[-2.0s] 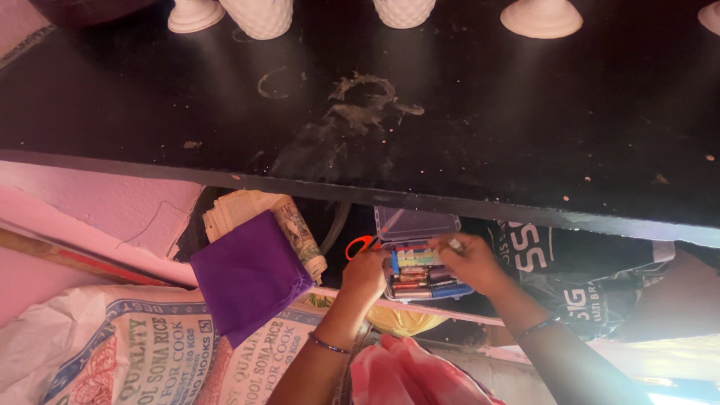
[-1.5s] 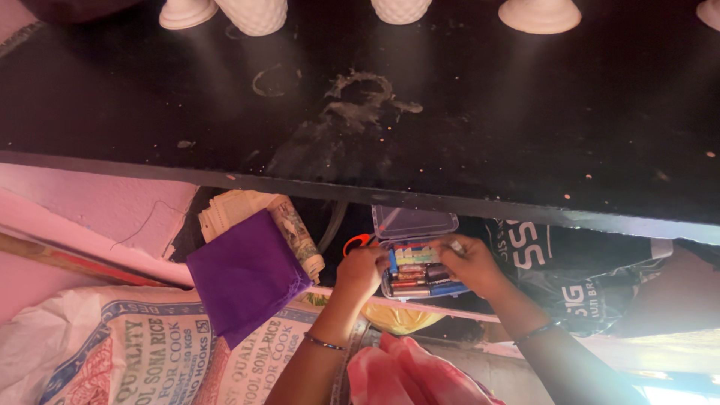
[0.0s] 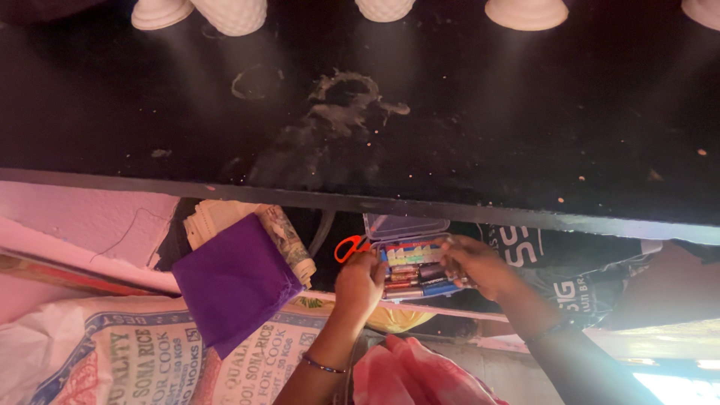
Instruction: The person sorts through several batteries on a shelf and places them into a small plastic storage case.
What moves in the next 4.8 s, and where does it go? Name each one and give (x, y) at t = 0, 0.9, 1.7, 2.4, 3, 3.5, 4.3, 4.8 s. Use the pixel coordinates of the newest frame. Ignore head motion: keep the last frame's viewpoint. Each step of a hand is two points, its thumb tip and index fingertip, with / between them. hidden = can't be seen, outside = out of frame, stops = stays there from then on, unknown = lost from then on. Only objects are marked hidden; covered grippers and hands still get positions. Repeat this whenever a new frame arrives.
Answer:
left hand: (383, 263)/(377, 262) (393, 293)/(385, 254) (394, 302)/(396, 265) (393, 300)/(391, 259) stops
right hand: (446, 246)/(436, 248) (413, 266)/(391, 247) (409, 264)/(398, 253) (400, 261)/(392, 252) (431, 239)/(426, 233) (430, 266)/(422, 256) (430, 257)/(417, 239) (435, 262)/(424, 250)

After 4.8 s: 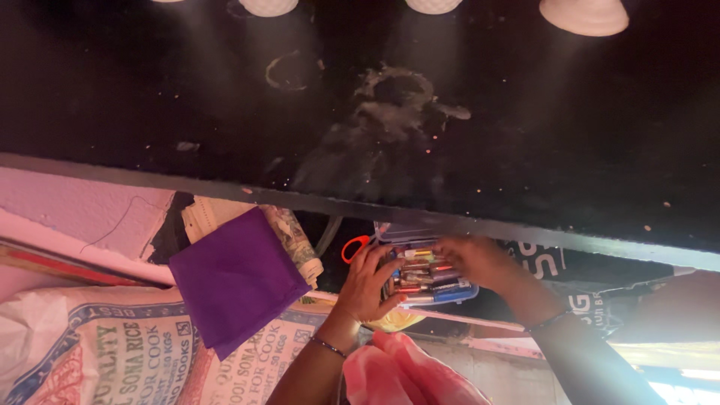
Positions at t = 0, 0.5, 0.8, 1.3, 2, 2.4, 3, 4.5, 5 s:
right hand: (446, 262)/(436, 250) (438, 272)/(434, 259) (440, 273)/(435, 264) (427, 268)/(425, 255) (421, 263)/(421, 257) (431, 279)/(421, 255) (438, 278)/(431, 249) (459, 294)/(459, 252) (449, 313)/(466, 276)

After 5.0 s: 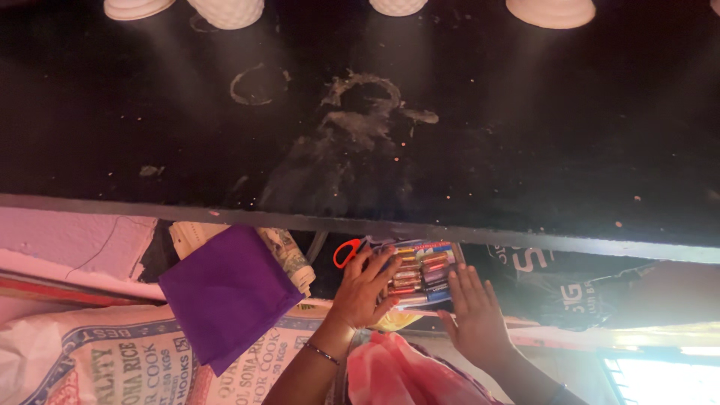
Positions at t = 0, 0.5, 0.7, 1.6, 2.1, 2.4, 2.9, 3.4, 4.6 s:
left hand: (399, 300)/(397, 259) (399, 303)/(394, 260) (369, 276)/(361, 242) (362, 265)/(360, 243) (366, 265)/(364, 244) (372, 269)/(374, 247) (381, 282)/(380, 251) stops
right hand: (441, 312)/(456, 274) (438, 314)/(454, 271) (420, 297)/(438, 255) (378, 291)/(398, 249) (357, 289)/(375, 249) (357, 291)/(378, 250) (390, 261)/(386, 229) (387, 260)/(385, 239) (397, 260)/(392, 246)

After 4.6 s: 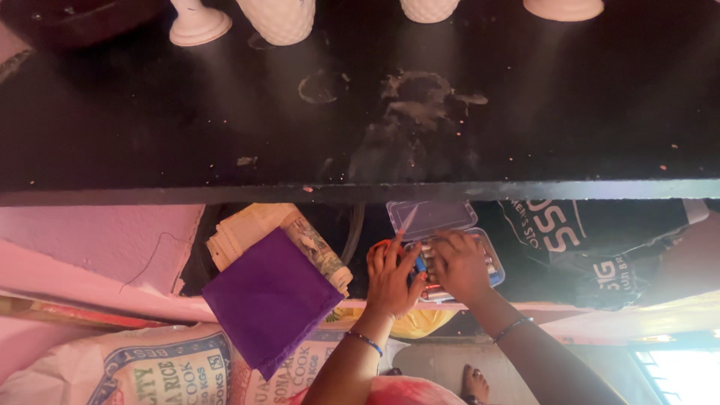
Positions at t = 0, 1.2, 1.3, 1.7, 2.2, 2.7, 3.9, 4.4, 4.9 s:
left hand: (423, 276)/(418, 246) (475, 297)/(454, 243) (474, 297)/(454, 243) (408, 218)/(391, 205) (402, 244)/(409, 236) (428, 308)/(425, 269) (436, 317)/(431, 241) (434, 313)/(437, 241) (432, 308)/(437, 242)
right hand: (437, 257)/(432, 243) (464, 262)/(469, 230) (464, 262)/(469, 230) (466, 259)/(470, 229) (531, 258)/(532, 226) (480, 281)/(485, 245) (499, 303)/(447, 236) (496, 300)/(446, 236) (493, 291)/(446, 237)

